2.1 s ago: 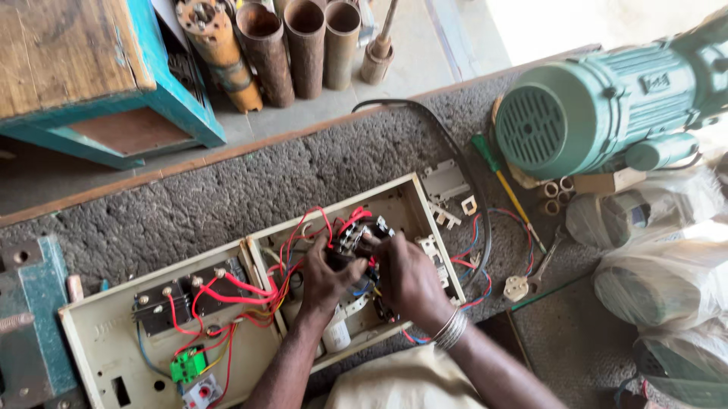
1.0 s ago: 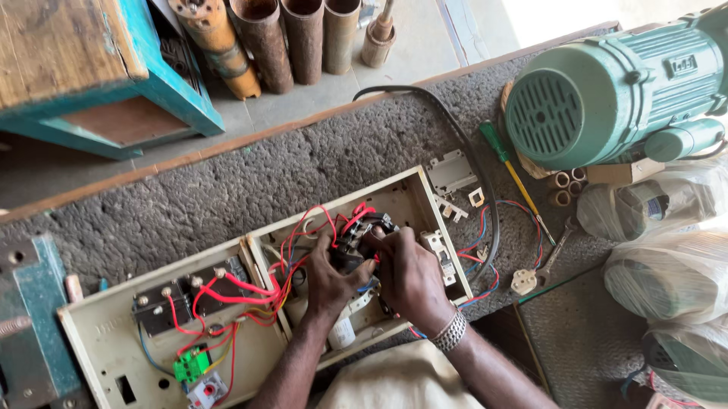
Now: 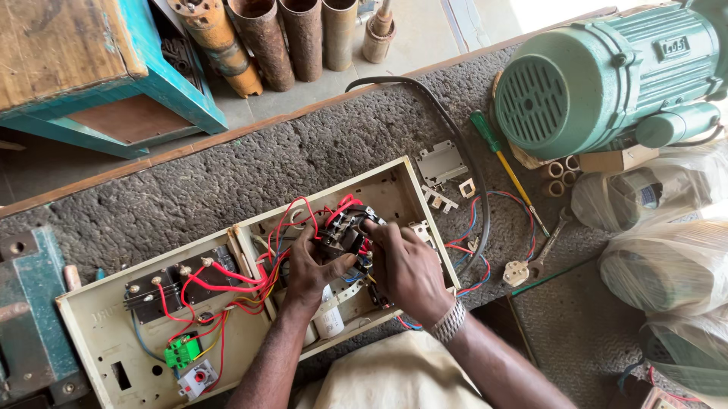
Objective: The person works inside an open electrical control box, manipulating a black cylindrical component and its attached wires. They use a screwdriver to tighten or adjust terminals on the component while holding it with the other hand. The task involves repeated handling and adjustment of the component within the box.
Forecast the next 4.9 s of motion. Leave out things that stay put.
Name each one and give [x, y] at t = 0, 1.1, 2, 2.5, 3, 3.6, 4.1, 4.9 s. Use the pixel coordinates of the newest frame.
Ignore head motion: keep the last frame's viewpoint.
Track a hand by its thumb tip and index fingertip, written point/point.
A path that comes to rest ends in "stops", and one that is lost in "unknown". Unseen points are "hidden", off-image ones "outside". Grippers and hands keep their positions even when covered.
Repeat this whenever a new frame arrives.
black contactor with red wires: [347, 233] [342, 224] [344, 226] [342, 228] [343, 227] [341, 227] [340, 227] [334, 248]
folded brown sandpaper piece: [371, 236] [360, 234] [355, 233] [354, 239] [358, 229] [363, 236] [361, 228] [356, 239]
left hand: [354, 259]/[340, 222] [354, 248]/[339, 224] [352, 250]/[338, 221] [349, 248]/[335, 223] [350, 248]/[338, 227] [349, 254]/[339, 216] [338, 249]/[328, 212] [340, 267]/[327, 224]
right hand: [375, 248]/[376, 232] [364, 247]/[366, 232] [357, 241]/[362, 228] [362, 253]/[364, 240] [368, 244]/[368, 225] [373, 255]/[363, 227] [379, 261]/[351, 242] [387, 246]/[357, 257]

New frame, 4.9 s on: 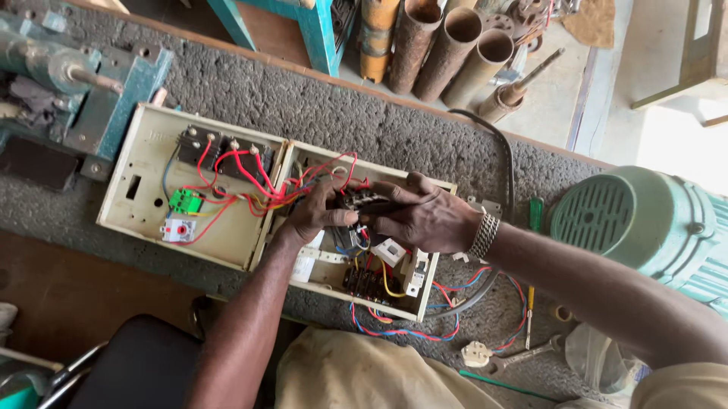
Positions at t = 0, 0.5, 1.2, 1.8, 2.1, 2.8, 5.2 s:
black contactor with red wires: [357, 208] [356, 206] [355, 208] [357, 204] [351, 203] [348, 210] [383, 202]
left hand: [351, 220]/[365, 190] [352, 223]/[367, 189] [350, 220]/[367, 185] [353, 219]/[367, 187] [352, 222]/[366, 181] [347, 225]/[366, 193] [373, 198]/[358, 175]
right hand: [397, 232]/[369, 222] [401, 233]/[375, 224] [390, 237]/[371, 232] [399, 232]/[380, 222] [389, 232]/[365, 226] [387, 248]/[374, 242] unknown

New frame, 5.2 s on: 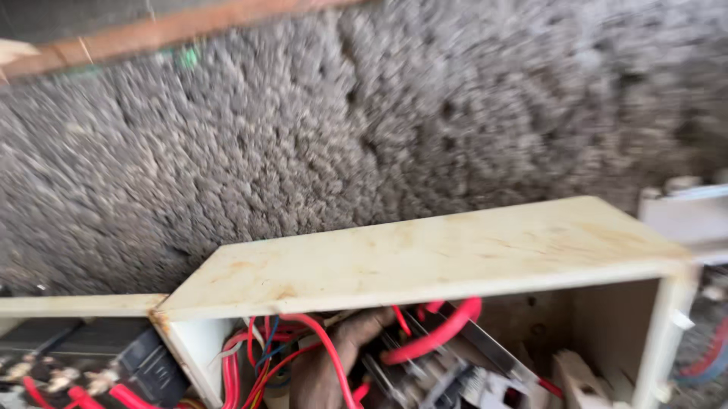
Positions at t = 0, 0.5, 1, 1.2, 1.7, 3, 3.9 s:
black contactor with red wires: [438, 373] outside outside [396, 400] [391, 372] [397, 390] [415, 374]
left hand: outside/[359, 280] outside/[355, 305] outside/[366, 324] outside/[369, 319] outside/[385, 331] outside/[393, 359] outside/[376, 315]

